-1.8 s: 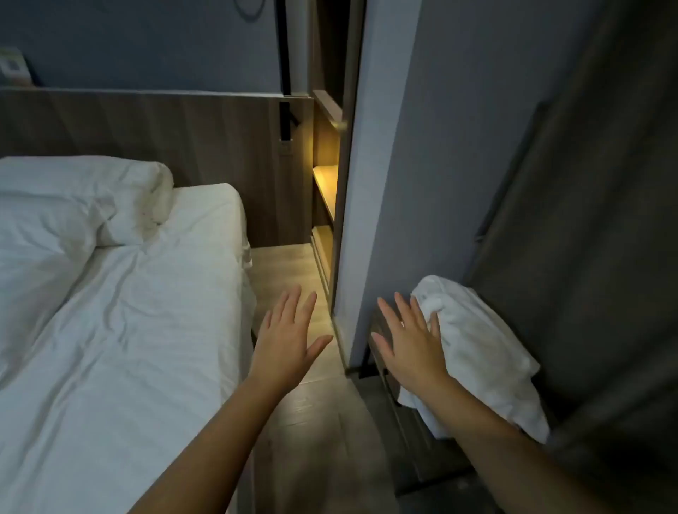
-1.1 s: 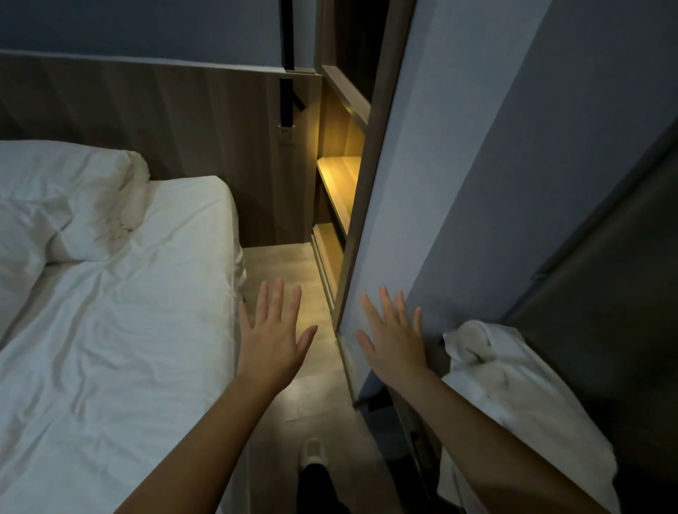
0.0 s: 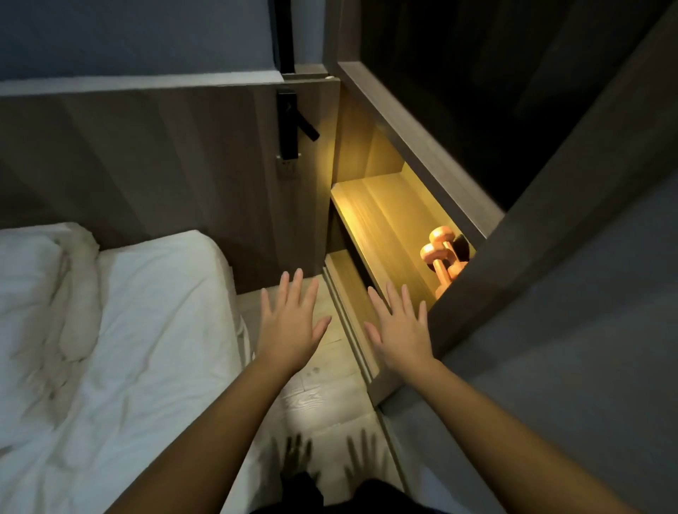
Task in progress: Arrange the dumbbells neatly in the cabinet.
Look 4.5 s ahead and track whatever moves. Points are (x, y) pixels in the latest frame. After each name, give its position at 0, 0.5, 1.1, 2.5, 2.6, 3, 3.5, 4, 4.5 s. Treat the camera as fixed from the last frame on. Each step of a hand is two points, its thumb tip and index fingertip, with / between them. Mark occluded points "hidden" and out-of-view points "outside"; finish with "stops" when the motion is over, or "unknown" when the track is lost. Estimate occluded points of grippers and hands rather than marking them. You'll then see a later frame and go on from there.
peach-pink dumbbell: (439, 270) (439, 270) (439, 270) (436, 267) (436, 268) (415, 254) (414, 249) (406, 246) (404, 237)
peach-pink dumbbell: (451, 253) (451, 253) (451, 253) (451, 253) (451, 253) (451, 253) (451, 254) (439, 263) (428, 267)
left hand: (329, 312)/(312, 278) (345, 251)/(338, 225) (335, 234)/(346, 216) (422, 271)/(439, 260) (423, 270)/(440, 260) (410, 256)/(424, 245) (408, 276)/(423, 265) (400, 272)/(410, 262) (387, 249)/(404, 240)
right hand: (364, 320)/(373, 284) (372, 267)/(383, 241) (355, 253)/(373, 240) (439, 293)/(458, 281) (437, 293)/(455, 281) (410, 285)/(430, 270) (449, 283)/(467, 261) (429, 288)/(441, 273) (406, 284)/(426, 273)

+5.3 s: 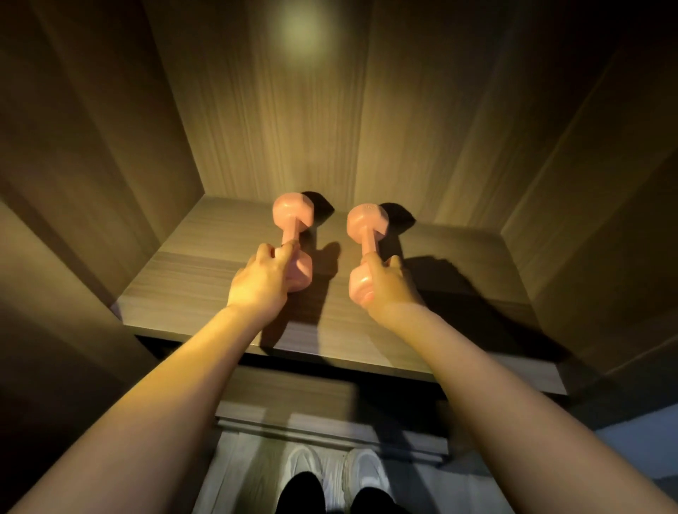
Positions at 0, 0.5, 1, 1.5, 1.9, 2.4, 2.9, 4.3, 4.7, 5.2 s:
peach-pink dumbbell: (291, 237) (261, 225) (217, 210) (194, 202) (180, 200) stops
peach-pink dumbbell: (369, 248) (328, 234) (317, 230) (311, 228) (307, 228) (308, 229) (255, 222) (223, 207) stops
left hand: (286, 279)/(295, 242) (274, 265)/(254, 238) (215, 240)/(200, 222) (185, 219)/(170, 204) (203, 232)/(189, 197) (336, 268)/(315, 233) (269, 265)/(251, 232) (227, 243)/(212, 213) (228, 245)/(214, 210) (232, 241)/(216, 214)
right hand: (353, 264)/(370, 249) (331, 286)/(319, 247) (325, 281)/(308, 243) (318, 278)/(303, 238) (310, 275)/(312, 232) (344, 290)/(345, 256) (307, 287)/(315, 260) (278, 290)/(290, 260) stops

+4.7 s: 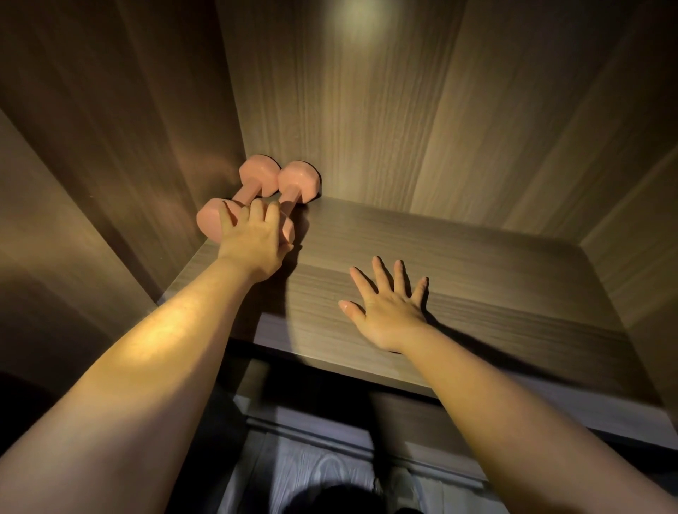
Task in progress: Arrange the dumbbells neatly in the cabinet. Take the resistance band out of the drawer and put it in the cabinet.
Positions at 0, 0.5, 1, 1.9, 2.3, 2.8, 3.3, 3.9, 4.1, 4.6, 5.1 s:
left hand: (288, 245)/(274, 206) (292, 241)/(276, 210) (302, 254)/(280, 198) outside unknown
right hand: (342, 298)/(352, 265) (343, 299)/(353, 266) (355, 296)/(365, 260) outside unknown

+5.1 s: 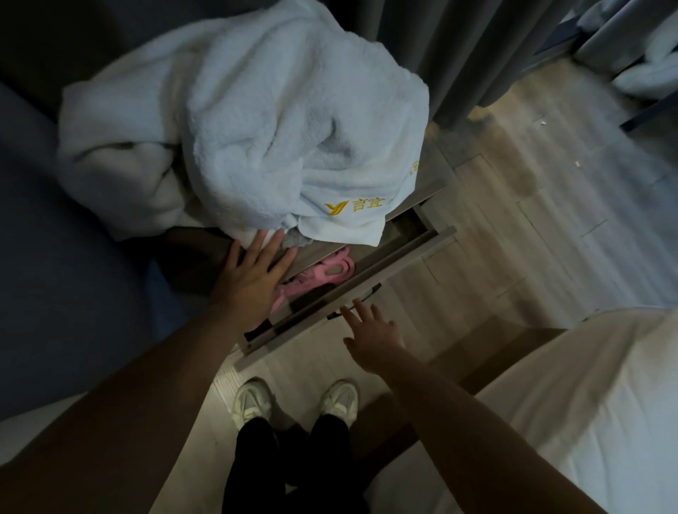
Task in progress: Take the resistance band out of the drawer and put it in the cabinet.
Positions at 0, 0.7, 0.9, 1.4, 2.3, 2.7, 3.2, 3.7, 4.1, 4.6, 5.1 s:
wooden drawer with black handle: (347, 288) (362, 315) (370, 327) (379, 349) (379, 360) stops
pink figure-eight resistance band: hidden (356, 273) (356, 273) (356, 273) (356, 273) (382, 297) (396, 314) (462, 408) hidden hidden hidden
pink figure-eight resistance band: hidden (370, 262) (370, 262) (370, 262) (397, 275) (399, 270) (414, 285) (487, 353) outside hidden hidden
left hand: (284, 287)/(291, 244) (275, 316)/(285, 259) (271, 318)/(283, 263) (268, 328)/(279, 268) (339, 312)/(332, 313) (354, 301)/(337, 306) (364, 308)/(367, 309) (379, 324)/(366, 338) (333, 460)/outside unknown
right hand: (344, 339)/(343, 303) (371, 364)/(347, 327) (382, 381)/(360, 343) (394, 401)/(376, 370) (382, 316)/(381, 302) (377, 301)/(374, 296) (379, 318)/(382, 315) (459, 319)/(474, 341) (485, 369)/(494, 412) unknown

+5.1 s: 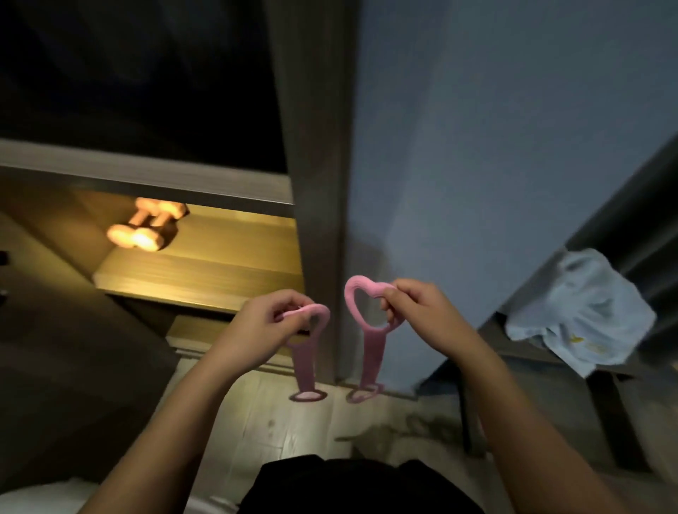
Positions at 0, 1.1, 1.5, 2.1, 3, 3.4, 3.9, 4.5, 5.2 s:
pink figure-eight resistance band: (305, 359) (120, 338) (88, 365) (118, 376) (120, 392) (128, 389) (126, 386) (119, 368) (142, 348)
pink figure-eight resistance band: (372, 350) (189, 328) (148, 356) (145, 365) (139, 387) (146, 385) (145, 383) (141, 362) (164, 343)
left hand: (318, 311)/(321, 310) (142, 309)/(153, 306) (106, 327)/(105, 324) (136, 338)/(134, 336) (118, 341)/(146, 345) (139, 344)/(139, 335) (141, 340)/(141, 333) (127, 313)/(131, 308) (145, 299)/(151, 293)
right hand: (384, 287)/(383, 310) (199, 301)/(196, 309) (156, 319)/(152, 324) (152, 333)/(136, 343) (145, 347)/(146, 341) (155, 341)/(152, 337) (158, 341)/(152, 332) (133, 323)/(141, 313) (142, 296)/(152, 294)

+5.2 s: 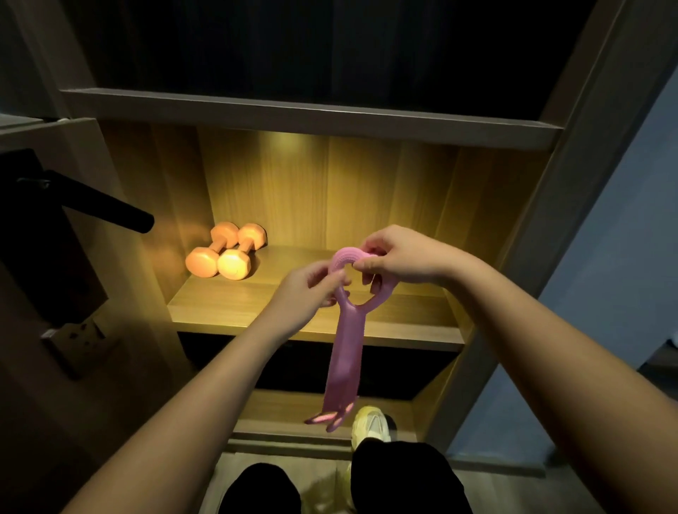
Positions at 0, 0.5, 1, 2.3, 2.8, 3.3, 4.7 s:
pink figure-eight resistance band: (345, 344) (343, 342) (332, 311) (318, 329) (332, 334) (329, 330) (336, 357)
pink figure-eight resistance band: (352, 348) (347, 346) (335, 313) (354, 324) (335, 337) (332, 332) (337, 361)
left hand: (346, 272)/(352, 265) (365, 307)/(360, 299) (336, 328)/(323, 318) (327, 352)/(317, 337) (348, 355)/(331, 344) (320, 357)/(312, 348) (235, 359)/(240, 362)
right hand: (352, 262)/(353, 267) (377, 251)/(375, 260) (383, 255)/(377, 266) (348, 255)/(348, 264) (353, 252)/(353, 260) (400, 259)/(393, 268) (448, 331)/(439, 338)

